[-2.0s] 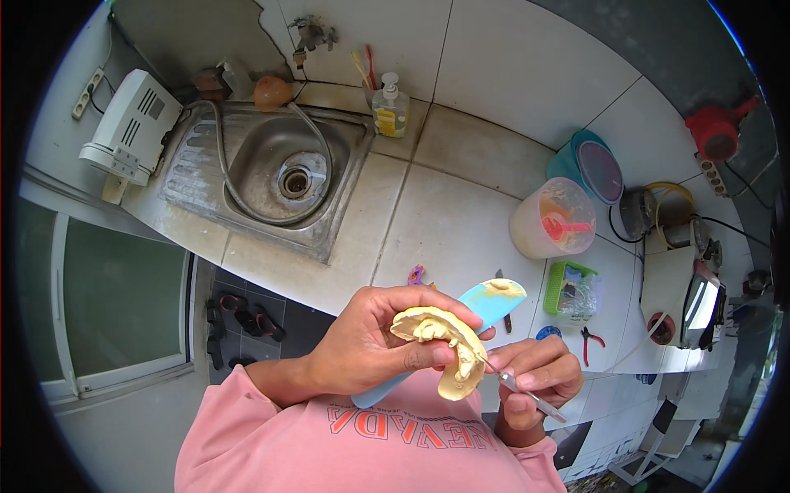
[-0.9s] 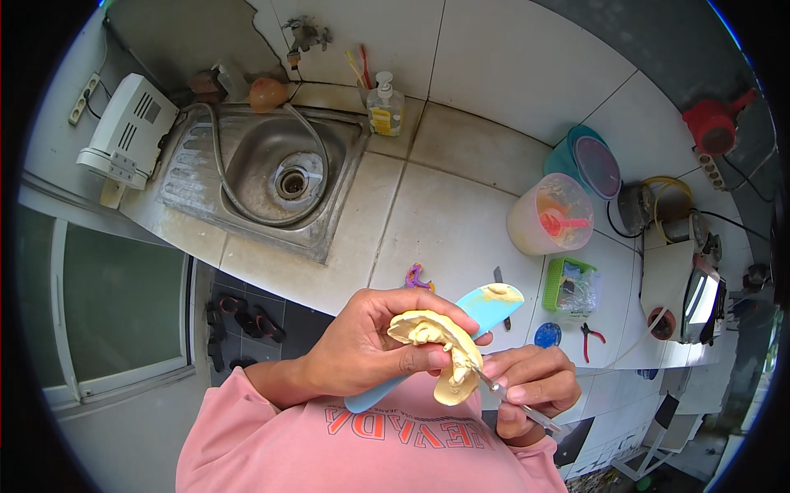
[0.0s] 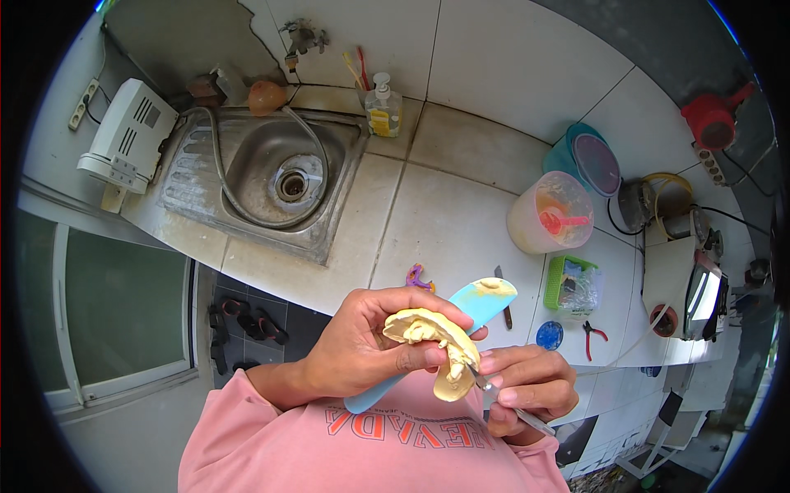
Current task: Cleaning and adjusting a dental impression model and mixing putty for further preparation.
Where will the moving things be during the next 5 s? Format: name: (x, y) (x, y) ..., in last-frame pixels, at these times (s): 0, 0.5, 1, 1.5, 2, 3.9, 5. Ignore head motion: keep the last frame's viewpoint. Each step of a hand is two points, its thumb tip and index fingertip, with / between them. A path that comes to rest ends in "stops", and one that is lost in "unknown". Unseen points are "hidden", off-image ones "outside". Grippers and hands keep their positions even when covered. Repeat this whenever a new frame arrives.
yellow dental model: (443, 338) (443, 336) (433, 313) (435, 328) (433, 331) stops
light blue mixing spatula: (463, 309) (464, 307) (450, 280) (459, 294) stops
metal carving tool: (511, 404) (529, 386) (538, 376) (522, 388) (517, 394) stops
left hand: (447, 358)/(465, 319) (443, 349)/(463, 313) (438, 320)/(454, 289) (447, 348)/(460, 304) (440, 346)/(460, 308) stops
right hand: (478, 407)/(503, 390) (496, 397)/(524, 375) (507, 367)/(525, 358) (486, 385)/(515, 365) (477, 381)/(503, 370) (472, 406)/(499, 378) (472, 393)/(505, 375)

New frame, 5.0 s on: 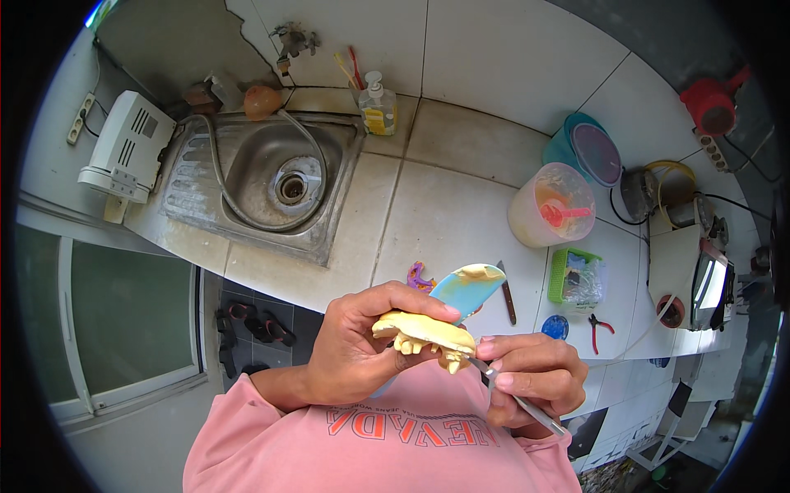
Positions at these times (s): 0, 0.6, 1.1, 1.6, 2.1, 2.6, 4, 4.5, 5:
yellow dental model: (426, 335) (426, 339) (428, 335) (431, 333) (427, 332) (436, 327) (431, 330) (426, 322) (425, 316)
light blue mixing spatula: (449, 297) (450, 301) (449, 296) (449, 294) (445, 293) (457, 298) (447, 287) (440, 281) (438, 277)
metal carving tool: (515, 397) (528, 395) (519, 395) (513, 396) (525, 379) (535, 364) (527, 387) (563, 363) (551, 321)
left hand: (436, 351)/(450, 310) (442, 356)/(447, 321) (442, 352)/(442, 315) (442, 351)/(441, 312) (440, 349)/(439, 311) (438, 332)/(454, 303) (444, 342)/(446, 307) (443, 340)/(440, 302) (435, 329)/(438, 293)
right hand: (469, 393)/(501, 375) (483, 386)/(502, 370) (476, 383)/(502, 371) (470, 397)/(494, 380) unknown

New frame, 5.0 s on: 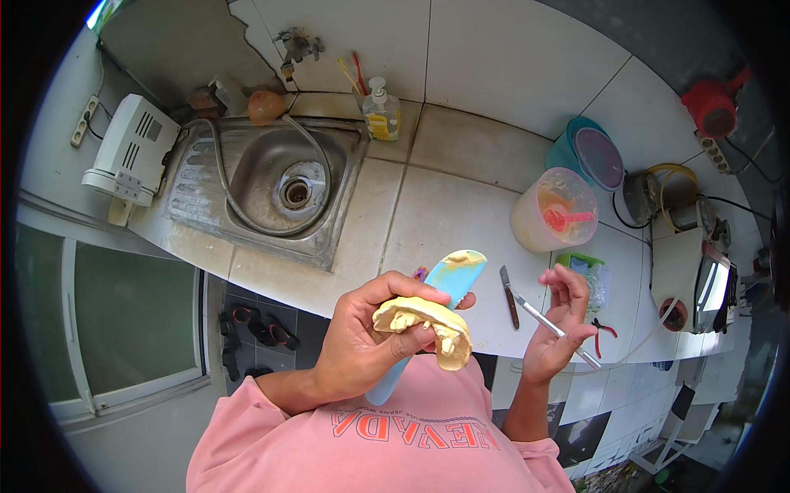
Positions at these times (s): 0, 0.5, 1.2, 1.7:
metal carving tool: (553, 327) (527, 388) (526, 391) (563, 361)
right hand: (607, 330)/(562, 280) (493, 376)/(516, 360) (489, 378)/(500, 366) (541, 363)/(557, 342)

